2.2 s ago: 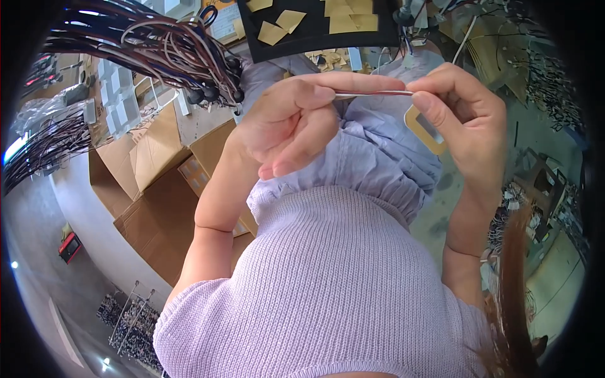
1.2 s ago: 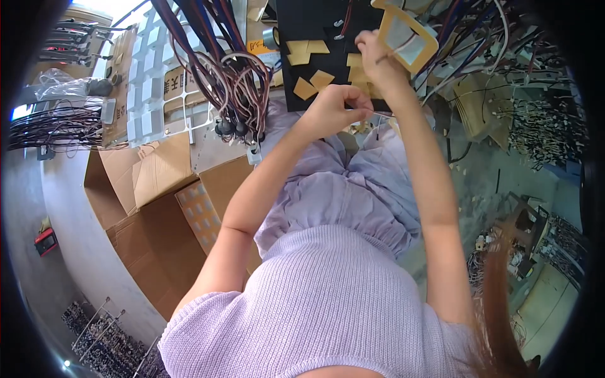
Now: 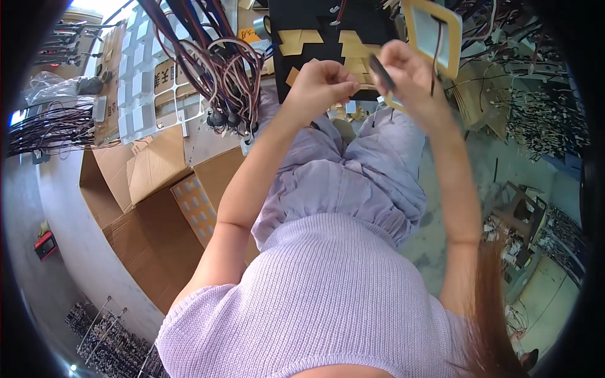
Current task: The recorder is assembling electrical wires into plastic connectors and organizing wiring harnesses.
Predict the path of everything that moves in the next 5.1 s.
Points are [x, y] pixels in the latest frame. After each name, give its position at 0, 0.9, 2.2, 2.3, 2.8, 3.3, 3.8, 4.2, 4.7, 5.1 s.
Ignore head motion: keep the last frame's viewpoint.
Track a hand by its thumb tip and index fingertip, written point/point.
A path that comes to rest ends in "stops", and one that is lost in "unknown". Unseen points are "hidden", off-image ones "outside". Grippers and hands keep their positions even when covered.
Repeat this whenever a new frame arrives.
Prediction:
wire harness with black terminals: [369, 86] [371, 113] [412, 106] [387, 112] [420, 107] [427, 147] [416, 167] [422, 167] [361, 69] [365, 72]
white plastic housing with yellow rim: [396, 99] [377, 97] [391, 121] [359, 137] [335, 202] [333, 233] [339, 250] [331, 248] [322, 118] [337, 119]
black foam pad: [381, 73] [366, 126] [343, 146] [312, 187] [309, 218] hidden hidden hidden hidden hidden
left hand: [357, 88]/[353, 88] [357, 123]/[352, 123] [320, 116]/[332, 98] [325, 119]/[346, 99] [346, 213]/[365, 191] [347, 241]/[364, 214] [355, 261]/[369, 245] [353, 249]/[363, 238] [339, 104]/[342, 88] [343, 105]/[347, 90]
right hand: [385, 70]/[379, 67] [370, 116]/[388, 94] [351, 152]/[355, 142] [330, 189]/[335, 173] [364, 164]/[359, 147] [371, 216]/[373, 207] [376, 233]/[379, 231] [380, 230]/[385, 230] [334, 180]/[355, 164] [346, 172]/[343, 157]

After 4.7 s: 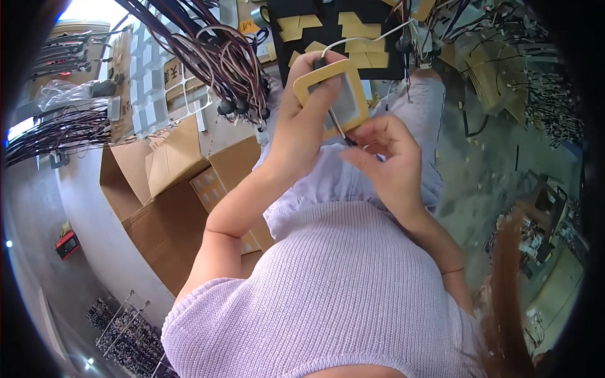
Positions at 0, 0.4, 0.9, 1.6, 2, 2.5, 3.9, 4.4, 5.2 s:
wire harness with black terminals: [354, 40] [361, 44] [373, 149] [104, 164] [92, 17] hidden hidden hidden hidden
white plastic housing with yellow rim: [331, 99] [347, 101] [315, 175] [300, 187] hidden hidden [222, 122] stops
wire harness with black terminals: hidden hidden hidden hidden hidden [518, 78] [404, 66] [356, 132] [459, 117]
white plastic housing with yellow rim: hidden hidden hidden hidden hidden hidden [156, 108] [201, 157] [312, 117]
left hand: [339, 78]/[341, 64] [344, 81]/[350, 67] [313, 186]/[335, 161] [74, 186]/[106, 160] [242, 103]/[228, 72] [508, 112]/[504, 30] [155, 99]/[153, 109] [215, 164]/[199, 130] [331, 133]/[310, 95]
right hand: [342, 158]/[363, 140] [354, 150]/[351, 135] [381, 153]/[366, 129] [422, 57]/[423, 48] [480, 37]/[485, 32] [533, 103]/[523, 104] [208, 91]/[204, 83] [235, 144]/[217, 142] [356, 110]/[354, 100]

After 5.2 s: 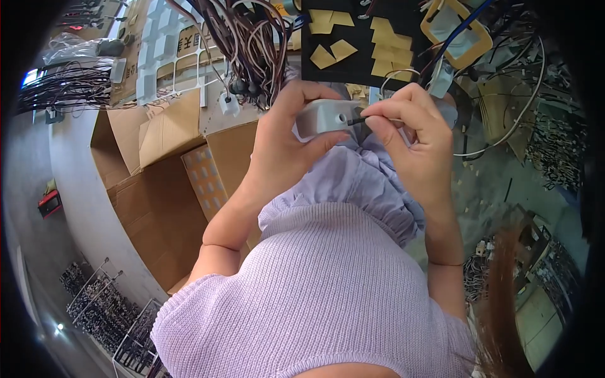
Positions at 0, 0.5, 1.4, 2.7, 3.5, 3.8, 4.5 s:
wire harness with black terminals: [473, 153] [470, 154] [462, 110] [415, 145] [392, 130] [388, 135] [389, 121]
white plastic housing with yellow rim: [327, 120] [333, 124] [359, 144] hidden [427, 163] [432, 156] [445, 132]
left hand: [343, 140]/[330, 97] [350, 139]/[345, 106] [343, 139]/[345, 126] [337, 85]/[405, 122] [355, 123]/[402, 125] [334, 126]/[391, 128] [379, 134]/[381, 117]
right hand: [375, 123]/[375, 113] [372, 133]/[371, 122] [364, 157]/[367, 109] [399, 147]/[401, 144] [416, 139]/[416, 134] [423, 144]/[426, 136] [395, 125]/[401, 122]

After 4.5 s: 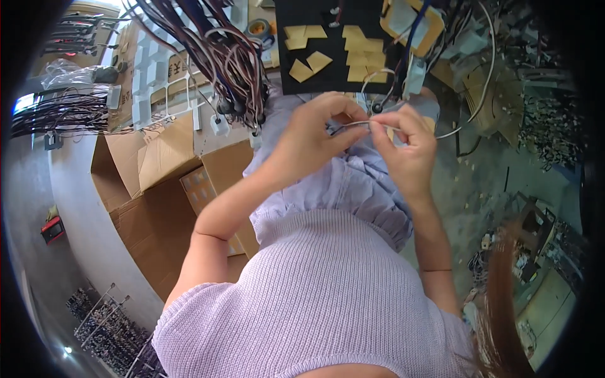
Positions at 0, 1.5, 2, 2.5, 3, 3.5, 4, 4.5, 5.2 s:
wire harness with black terminals: [369, 123] [444, 105] [354, 87] [371, 120] [371, 116] [374, 125] [423, 140] [390, 150] [379, 121]
white plastic housing with yellow rim: [425, 126] hidden hidden [400, 113] [403, 117] [407, 122] [410, 127] [351, 171] [308, 150]
black foam pad: hidden [341, 41] [337, 51] [340, 122] [344, 119] [344, 115] [342, 117] [288, 226] hidden
left hand: [361, 137]/[361, 120] [324, 63]/[327, 47] [328, 80]/[325, 75] [321, 111]/[320, 113] [330, 119]/[327, 119] [339, 122]/[327, 102] [331, 128]/[334, 106] [354, 179]/[369, 156] [323, 166]/[336, 144]
right hand: [376, 126]/[380, 123] [349, 35]/[349, 35] [352, 50]/[359, 32] [344, 125]/[356, 114] [347, 119]/[369, 98] [354, 119]/[357, 102] [346, 130]/[348, 108] [305, 220]/[281, 211] [392, 127]/[399, 125]

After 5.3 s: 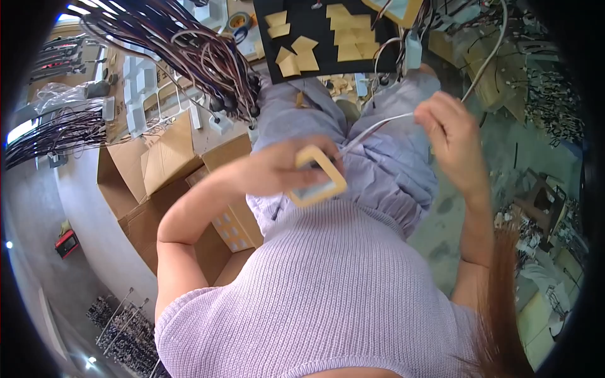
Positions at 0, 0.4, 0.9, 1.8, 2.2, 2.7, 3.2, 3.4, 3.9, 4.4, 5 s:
wire harness with black terminals: [402, 116] [434, 155] [434, 166] [359, 47] [407, 140] [413, 112] [383, 68] [376, 47] [399, 50] [184, 158] [138, 319]
white plastic housing with yellow rim: [316, 177] [338, 224] [333, 225] [308, 103] [324, 172] [346, 145] [317, 102] [316, 89] [317, 93] [274, 181] [273, 218]
left hand: [327, 183]/[339, 168] [347, 233]/[359, 214] [343, 230]/[352, 214] [305, 87]/[313, 68] [333, 173]/[355, 147] [342, 156]/[344, 125] [320, 87]/[320, 70] [314, 74]/[313, 59] [316, 94]/[325, 75] [271, 239]/[264, 71] [106, 348]/[137, 340]
right hand: [412, 122]/[414, 116] [360, 212]/[362, 203] [357, 211]/[366, 205] [326, 150]/[333, 137] [350, 164]/[335, 130] [343, 122]/[354, 120] [352, 121]/[376, 110] [327, 144]/[351, 131] [352, 139]/[359, 104] [282, 214]/[286, 203] [368, 48]/[393, 26]

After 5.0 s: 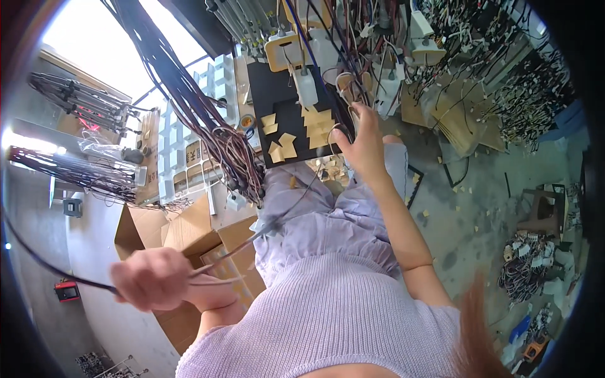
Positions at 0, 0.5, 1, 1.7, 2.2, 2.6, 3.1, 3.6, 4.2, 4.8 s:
wire harness with black terminals: [340, 109] [365, 146] [375, 174] [301, 168] [316, 161] [300, 167] [341, 149] [351, 145] [360, 145] [359, 152]
white plastic housing with yellow rim: hidden hidden hidden [172, 187] [155, 224] [218, 210] [259, 195] [280, 200] [281, 198] [284, 195]
left hand: [115, 295]/[146, 302] [274, 191]/[254, 172] [262, 221]/[264, 224] [177, 178]/[166, 189] [142, 228]/[149, 217] [201, 210]/[214, 205] [244, 194]/[259, 189] [281, 213]/[288, 195] [291, 216]/[290, 194] [298, 211]/[294, 187]
right hand: [337, 131]/[351, 110] [341, 165]/[337, 162] [471, 108]/[484, 106] [213, 210]/[215, 203] [206, 184]/[203, 180] [252, 199]/[239, 189] [289, 190]/[282, 178] [298, 190]/[294, 185] [314, 190]/[306, 181] [319, 189]/[315, 186]

